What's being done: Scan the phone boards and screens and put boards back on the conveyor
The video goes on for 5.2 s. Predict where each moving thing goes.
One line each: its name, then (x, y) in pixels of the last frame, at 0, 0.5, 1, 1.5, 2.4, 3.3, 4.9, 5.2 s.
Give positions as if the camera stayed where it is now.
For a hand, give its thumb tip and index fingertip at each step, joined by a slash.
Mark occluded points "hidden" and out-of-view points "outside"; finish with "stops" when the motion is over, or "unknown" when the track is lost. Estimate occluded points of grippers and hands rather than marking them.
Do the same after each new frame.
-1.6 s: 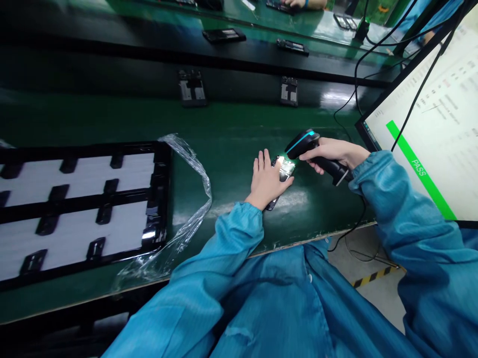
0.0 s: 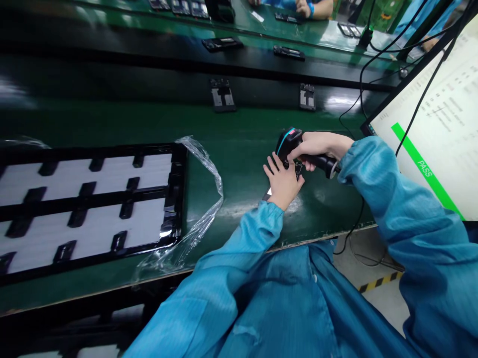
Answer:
black barcode scanner: (296, 146) (314, 169) (307, 161) (307, 159) (307, 159) (316, 151) (350, 163) (315, 138)
open black phone assembly: (285, 182) (282, 187) (288, 184) (287, 182) (292, 182) (295, 178) (343, 81) (343, 81)
open black phone assembly: (307, 96) (307, 96) (307, 96) (307, 96) (307, 96) (307, 96) (314, 90) (290, 138)
black plastic tray with white liner: (84, 207) (84, 207) (112, 202) outside outside stops
flat silver phone battery: hidden hidden hidden hidden (169, 206) (303, 157) hidden (367, 44)
left hand: (301, 177)/(291, 158) (300, 172)/(302, 159) (107, 194)/(89, 191) outside (185, 211)/(170, 207) (289, 161)/(289, 152) (337, 80)/(332, 89) (303, 125)/(305, 127)
right hand: (286, 159)/(297, 161) (309, 173)/(312, 177) (298, 160)/(292, 158) (300, 160)/(294, 156) (303, 161)/(297, 160) (310, 150)/(305, 153) (347, 155)/(340, 154) (306, 148)/(315, 138)

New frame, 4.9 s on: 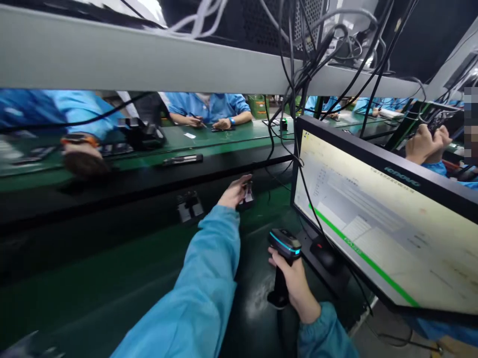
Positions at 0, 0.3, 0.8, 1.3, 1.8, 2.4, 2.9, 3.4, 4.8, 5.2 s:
black barcode scanner: (284, 254) (227, 259) (217, 292) (215, 298) outside (232, 357) outside outside outside outside
open black phone assembly: (241, 182) (215, 252) (198, 276) (193, 289) (201, 285) (216, 299) (220, 283) (215, 289) (200, 307) (202, 316)
left hand: (252, 174)/(254, 180) (218, 242)/(221, 243) (181, 275)/(196, 263) (142, 297)/(189, 266) (153, 285)/(205, 261) (193, 283)/(197, 289) (190, 287)/(194, 290) (167, 298)/(187, 295) (153, 313)/(165, 306) (157, 315)/(170, 308)
right hand: (273, 253)/(275, 243) (217, 278)/(227, 259) (198, 321)/(215, 280) (196, 337)/(218, 295) outside outside outside outside outside outside

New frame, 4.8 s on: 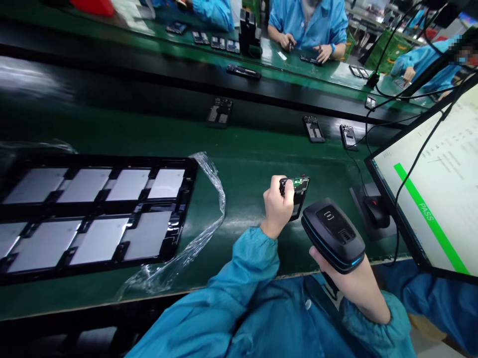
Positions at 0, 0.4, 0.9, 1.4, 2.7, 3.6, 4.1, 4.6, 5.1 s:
black barcode scanner: (333, 235) (334, 223) (340, 224) (344, 229) (343, 219) (319, 230) (320, 230) (321, 233) (308, 217)
left hand: (288, 181)/(288, 183) (291, 183)/(291, 185) (289, 179)/(289, 182) (290, 177)/(289, 181) (299, 181)/(296, 184) (296, 179)/(289, 176) (295, 177)/(286, 173) (293, 175)/(285, 171) unknown
right hand: (310, 254)/(319, 249) (312, 241)/(319, 248) (317, 241)/(322, 245) (322, 247)/(328, 252) (324, 239)/(328, 237) (314, 251)/(316, 245) (317, 252)/(319, 246) (317, 256)/(322, 253) (297, 234)/(303, 232)

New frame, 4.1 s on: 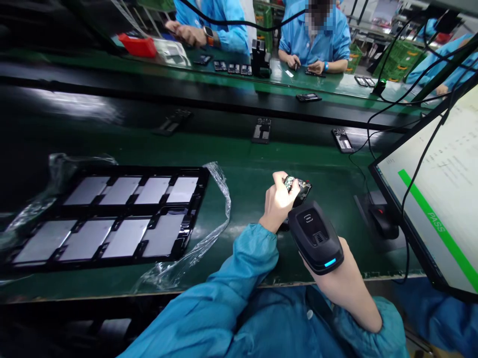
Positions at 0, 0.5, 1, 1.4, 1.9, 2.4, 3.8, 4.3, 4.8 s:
black barcode scanner: (314, 237) (315, 240) (303, 223) (311, 221) (320, 206) (304, 197) (336, 212) (355, 213) (378, 213)
open black phone assembly: (297, 195) (298, 196) (294, 194) (290, 193) (291, 212) (293, 216) (313, 200) (343, 136) (343, 136)
open black phone assembly: (343, 140) (343, 140) (343, 140) (343, 140) (343, 140) (343, 140) (343, 140) (378, 134) (368, 99)
flat silver phone battery: (125, 238) (125, 238) (125, 238) (125, 238) (125, 238) (119, 233) (311, 205) (345, 139) (345, 139)
right hand: (310, 260)/(311, 254) (309, 264)/(314, 262) (291, 239)/(297, 238) (295, 232)/(300, 224) (306, 211)/(305, 205) (297, 205)/(292, 199) (332, 215)/(327, 206) unknown

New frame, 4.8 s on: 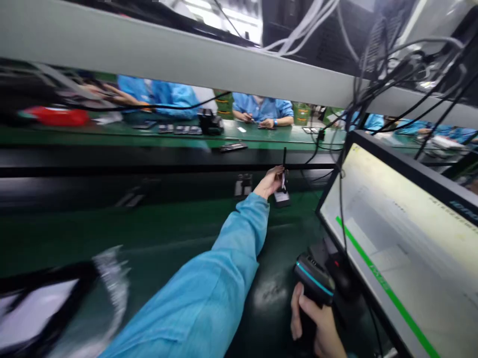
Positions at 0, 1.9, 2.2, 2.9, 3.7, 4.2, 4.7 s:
black barcode scanner: (314, 283) (202, 326) (216, 331) outside outside outside hidden
open black phone assembly: (284, 169) (144, 305) (131, 317) (117, 334) outside outside (103, 357)
left hand: (288, 170)/(289, 174) (204, 263)/(216, 266) (202, 263)/(209, 268) (198, 268)/(206, 266) (190, 274)/(198, 268) (197, 291)/(197, 285) (202, 281)/(204, 272)
right hand: (293, 306)/(289, 303) outside/(185, 350) outside outside unknown

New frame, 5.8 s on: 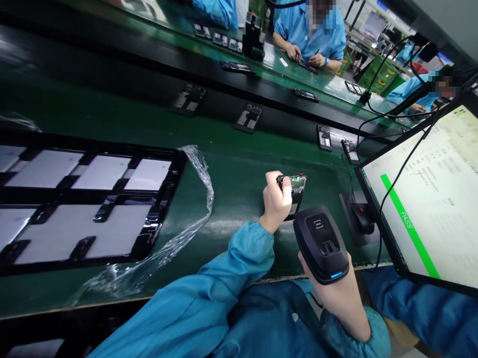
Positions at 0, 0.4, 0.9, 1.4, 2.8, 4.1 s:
black barcode scanner: (320, 245) (322, 237) (332, 227) (341, 216) (334, 115) (301, 181)
open black phone assembly: (294, 195) (295, 196) (295, 194) (297, 189) (253, 190) (251, 209)
open black phone assembly: (324, 137) (324, 137) (324, 137) (324, 137) (330, 119) (268, 202)
left hand: (285, 179)/(282, 178) (287, 176)/(285, 177) (292, 171)/(289, 169) (295, 167)/(292, 165) (246, 156)/(247, 164) (253, 175)/(251, 179)
right hand: (305, 262)/(306, 255) (304, 255)/(306, 248) (310, 240)/(316, 248) (317, 229)/(321, 236) (330, 110)/(334, 112) (287, 211)/(296, 218)

